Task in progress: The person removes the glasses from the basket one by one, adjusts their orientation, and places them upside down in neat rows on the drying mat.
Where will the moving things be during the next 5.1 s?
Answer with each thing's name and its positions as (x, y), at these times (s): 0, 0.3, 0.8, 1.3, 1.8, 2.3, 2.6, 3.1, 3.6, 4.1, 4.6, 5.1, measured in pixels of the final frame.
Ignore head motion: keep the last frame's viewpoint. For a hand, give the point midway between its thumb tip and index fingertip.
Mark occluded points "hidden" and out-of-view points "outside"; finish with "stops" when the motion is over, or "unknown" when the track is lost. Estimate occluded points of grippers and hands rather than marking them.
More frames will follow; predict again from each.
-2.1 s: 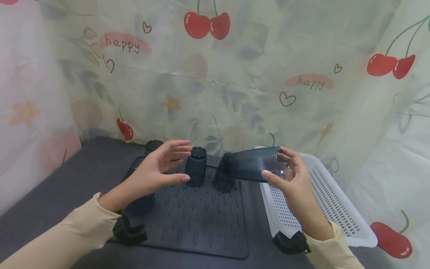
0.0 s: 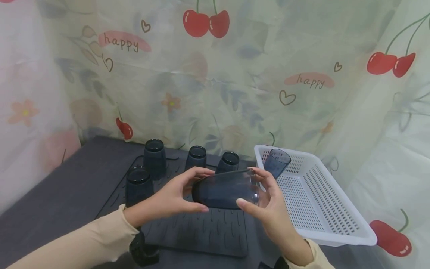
dark blue translucent glass: (226, 190) (225, 189) (223, 189) (222, 188) (212, 193) (195, 188) (193, 186) (188, 181) (187, 183) (186, 186) (186, 191) (186, 195)
left hand: (212, 186) (211, 187) (209, 186) (204, 180) (201, 170) (197, 166) (195, 163) (192, 159) (194, 163) (195, 167) (196, 171) (196, 176)
right hand: (242, 181) (241, 181) (240, 181) (238, 186) (227, 200) (224, 216) (222, 226) (221, 236) stops

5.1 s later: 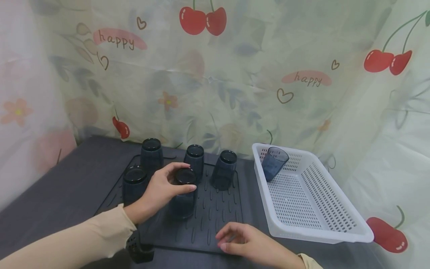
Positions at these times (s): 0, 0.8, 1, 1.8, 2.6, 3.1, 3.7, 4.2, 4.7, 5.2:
right hand: (219, 238) (219, 238) (219, 237) (217, 238) (218, 237) (221, 228) (235, 199) (259, 156) (278, 137) (280, 140)

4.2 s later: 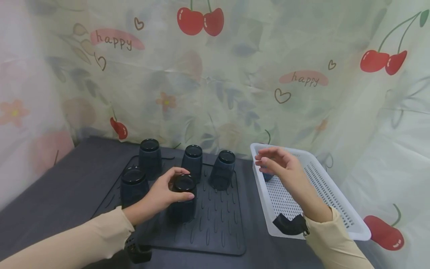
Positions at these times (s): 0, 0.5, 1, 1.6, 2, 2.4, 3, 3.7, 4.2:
dark blue translucent glass: (269, 172) (269, 172) (269, 172) (269, 172) (271, 163) (270, 163) (270, 164) (274, 171) (277, 176)
right hand: (257, 156) (276, 137) (278, 139) (272, 147) (272, 148) (271, 150) (272, 152) (274, 159) (275, 163)

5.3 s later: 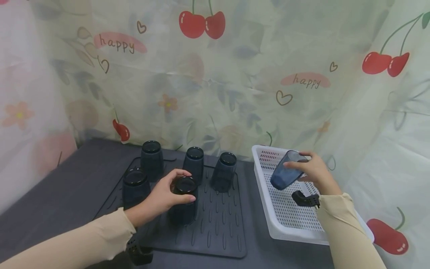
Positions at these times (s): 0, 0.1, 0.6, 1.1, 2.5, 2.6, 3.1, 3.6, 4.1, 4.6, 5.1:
dark blue translucent glass: (288, 170) (289, 169) (292, 164) (291, 160) (277, 152) (274, 152) (262, 153) (247, 163) (233, 173) (227, 178) (224, 180)
left hand: (194, 184) (193, 184) (193, 184) (192, 184) (190, 164) (191, 163) (196, 161) (205, 163) (213, 172) (214, 177) (210, 178)
right hand: (290, 156) (291, 155) (295, 151) (294, 148) (286, 142) (284, 142) (278, 146) (266, 156) (253, 165) (247, 170) (244, 173)

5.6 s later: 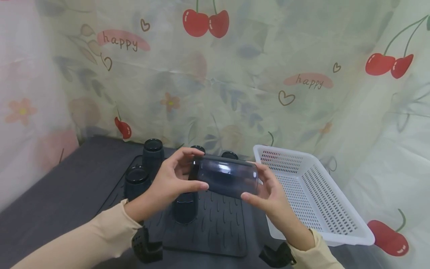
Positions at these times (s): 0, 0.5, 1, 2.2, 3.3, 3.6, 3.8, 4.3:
dark blue translucent glass: (224, 176) (216, 177) (211, 172) (224, 190) (224, 200) stops
left hand: (206, 168) (206, 160) (206, 152) (231, 172) (233, 183) stops
right hand: (242, 177) (235, 194) (225, 218) (216, 242) (217, 245) stops

